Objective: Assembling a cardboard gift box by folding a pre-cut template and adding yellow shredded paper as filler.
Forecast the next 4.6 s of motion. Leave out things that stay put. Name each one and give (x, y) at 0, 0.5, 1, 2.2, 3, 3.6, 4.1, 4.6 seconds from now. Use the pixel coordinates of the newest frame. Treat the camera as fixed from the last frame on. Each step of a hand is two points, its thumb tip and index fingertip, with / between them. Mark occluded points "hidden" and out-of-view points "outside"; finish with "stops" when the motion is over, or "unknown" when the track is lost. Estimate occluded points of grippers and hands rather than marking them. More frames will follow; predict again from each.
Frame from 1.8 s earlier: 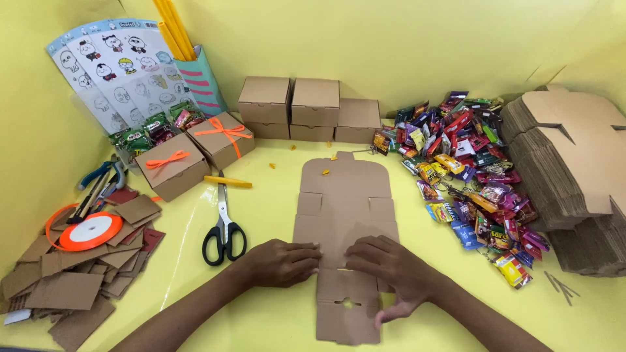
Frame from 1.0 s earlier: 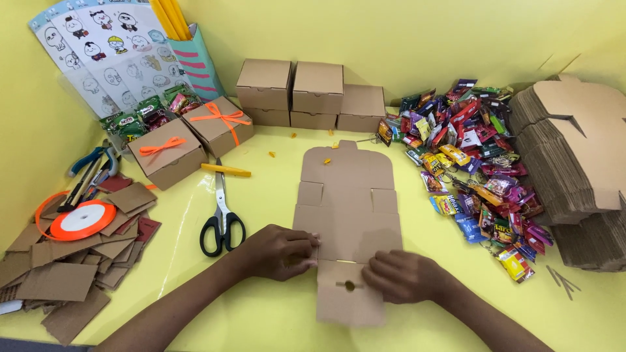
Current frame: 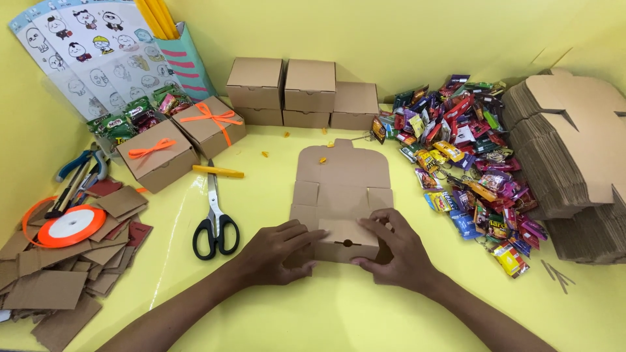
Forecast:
left hand: (313, 263)/(326, 234) (291, 221)/(303, 207) (285, 208)/(292, 199) (324, 255)/(313, 250) (326, 256)/(319, 253) (326, 255)/(319, 254) (325, 254)/(321, 251) (317, 274)/(325, 250)
right hand: (353, 261)/(360, 222) (365, 289)/(359, 246) (353, 310)/(355, 299) (351, 310)/(353, 289) (397, 296)/(369, 232) (372, 251)/(377, 254) (351, 255)/(365, 258) (351, 254)/(355, 252)

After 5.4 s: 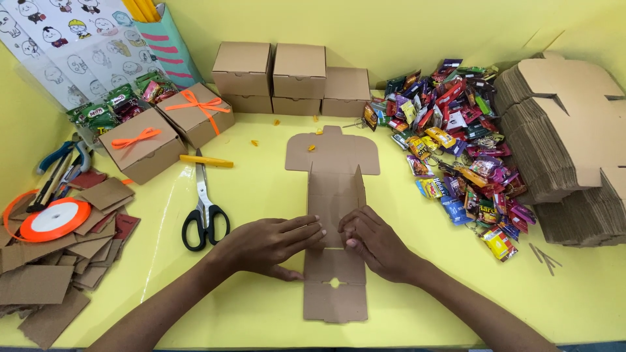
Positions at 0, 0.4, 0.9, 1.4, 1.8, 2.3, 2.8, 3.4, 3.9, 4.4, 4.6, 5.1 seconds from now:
left hand: (304, 277)/(319, 235) (304, 279)/(320, 233) (301, 251)/(320, 234) (314, 242)/(317, 242) (308, 245)/(309, 248) (299, 260)/(315, 246) (305, 281)/(314, 246) (301, 247)/(322, 241) (298, 241)/(316, 218) (305, 239)/(315, 217) (304, 237)/(308, 220) (307, 238)/(317, 215)
right hand: (346, 239)/(346, 240) (347, 238)/(345, 238) (347, 237)/(346, 239) (348, 235)/(345, 237) (350, 244)/(349, 239) (356, 246)/(361, 246) (352, 246)/(359, 246) (372, 241)/(351, 229) (374, 267)/(358, 226) (376, 247)/(355, 216) (369, 243)/(357, 216) (366, 236)/(356, 208)

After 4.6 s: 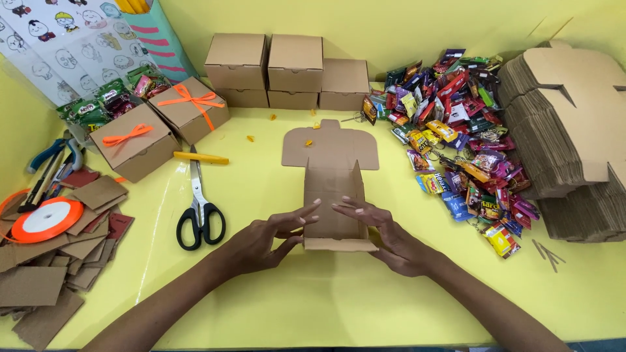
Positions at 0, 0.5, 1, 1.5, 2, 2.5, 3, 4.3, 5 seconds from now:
small yellow paper shred: (316, 125) (316, 125) (316, 125) (316, 125) (316, 125) (316, 125) (316, 125) hidden (321, 171)
left hand: (300, 237)/(304, 220) (303, 238)/(314, 214) (303, 239)/(310, 217) (303, 238)/(308, 230) (311, 245)/(312, 234) (312, 246)/(314, 236) (314, 239)/(323, 226) (319, 259)/(319, 245) (320, 176)/(324, 160)
right hand: (368, 242)/(354, 216) (364, 236)/(354, 207) (362, 236)/(352, 216) (348, 251)/(345, 229) (344, 247)/(346, 235) (348, 249)/(345, 234) (337, 244)/(333, 239) (331, 134)/(324, 141) (320, 169)/(324, 156)

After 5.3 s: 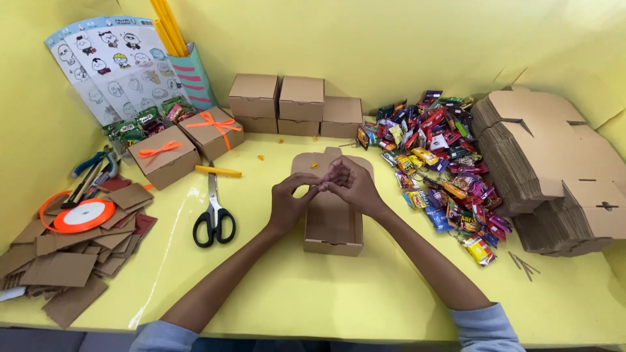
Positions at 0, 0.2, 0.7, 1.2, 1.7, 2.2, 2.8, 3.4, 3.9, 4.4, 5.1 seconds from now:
small yellow paper shred: (324, 185) (323, 185) (326, 184) (324, 184) (322, 204) (321, 197) (320, 188) (317, 192) (317, 198) (328, 186) (332, 189)
left hand: (323, 188)/(323, 181) (322, 187)/(320, 186) (324, 189)/(318, 187) (319, 183)/(321, 176) (321, 185)/(323, 179) (313, 183)/(318, 177) (323, 189)/(322, 185) (319, 194)/(319, 191) (314, 193)/(315, 192) (325, 185)/(333, 174) (325, 188)/(335, 190)
right hand: (321, 186)/(326, 172) (324, 184)/(330, 172) (329, 180)/(330, 176) (334, 182)/(328, 190) (335, 180)/(327, 188) (325, 204)/(325, 201) (324, 188)/(323, 185) (323, 197)/(323, 194) (322, 203)/(325, 198) (329, 188)/(328, 178) (340, 186)/(336, 182)

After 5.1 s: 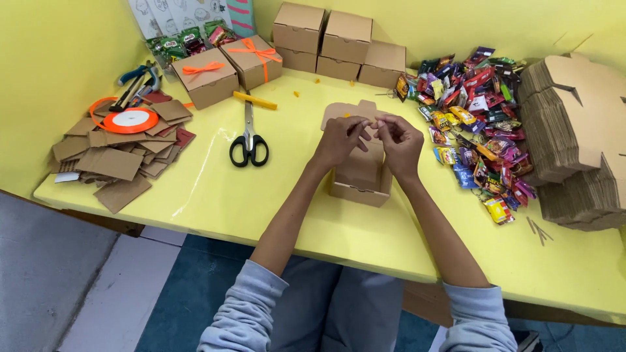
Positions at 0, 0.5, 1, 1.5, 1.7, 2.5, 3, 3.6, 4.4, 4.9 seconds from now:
small yellow paper shred: (373, 123) (370, 134) (366, 143) (370, 132) (368, 131) (371, 126) (374, 127) (379, 123) (376, 131) (371, 133)
left hand: (364, 123)/(373, 127) (359, 125)/(371, 121) (358, 129)/(364, 136) (364, 137)/(364, 137) (366, 134)/(366, 136) (363, 122)/(369, 119) (355, 114)/(364, 111) (369, 133)/(378, 124) (368, 134)/(370, 132) (361, 131)/(360, 133)
right hand: (380, 122)/(377, 118) (374, 134)/(375, 129) (372, 145)/(372, 139) (376, 137)/(371, 127) (373, 133)/(370, 127) (377, 130)/(373, 127) (378, 132)/(380, 131) (380, 127)/(379, 121) (375, 133)/(376, 130) (379, 133)/(374, 131)

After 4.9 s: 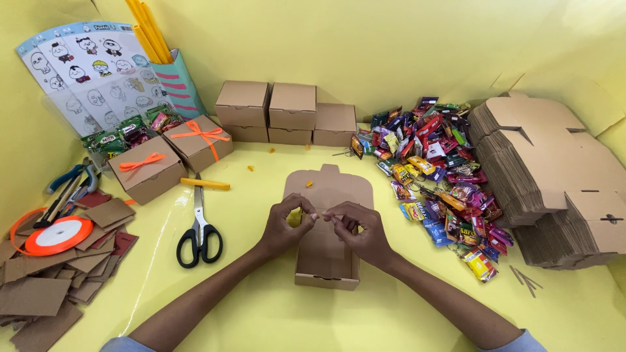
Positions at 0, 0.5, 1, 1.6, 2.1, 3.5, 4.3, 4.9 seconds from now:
left hand: (316, 215)/(315, 217) (312, 215)/(311, 217) (308, 212)/(309, 214) (303, 204)/(307, 205) (326, 224)/(326, 218) (298, 198)/(302, 198) (325, 223)/(324, 212) (318, 207)/(318, 209)

